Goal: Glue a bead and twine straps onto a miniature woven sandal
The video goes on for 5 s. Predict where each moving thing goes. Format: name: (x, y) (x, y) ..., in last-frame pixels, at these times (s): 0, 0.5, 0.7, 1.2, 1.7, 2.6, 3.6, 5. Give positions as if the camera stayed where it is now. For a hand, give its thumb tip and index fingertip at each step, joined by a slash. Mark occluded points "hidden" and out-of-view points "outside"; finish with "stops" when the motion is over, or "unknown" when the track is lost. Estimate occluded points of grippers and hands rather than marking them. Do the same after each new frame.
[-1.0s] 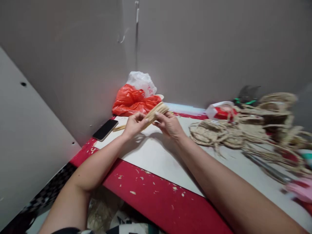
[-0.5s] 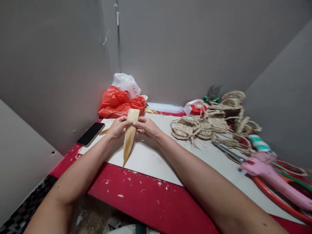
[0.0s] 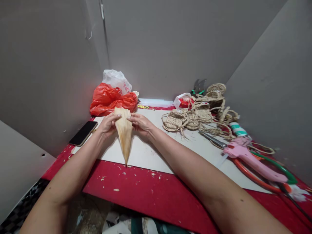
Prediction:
wide dried corn husk: (124, 133) (139, 127) (135, 127) (133, 138) (128, 134) (133, 144) stops
narrow corn husk strip: hidden (111, 129) (115, 126) (111, 118) stops
left hand: (123, 117)/(124, 114) (114, 115)/(112, 115) (112, 115)/(109, 113) (128, 116)/(127, 119) (124, 117)/(123, 118) (118, 110)/(114, 119) (126, 117)/(126, 122) (125, 114)/(129, 120)
right hand: (127, 119)/(127, 117) (137, 111)/(138, 110) (134, 111)/(134, 110) (124, 123)/(122, 119) (127, 116)/(130, 114) (129, 120)/(131, 118) (127, 119)/(126, 123) (127, 120)/(130, 121)

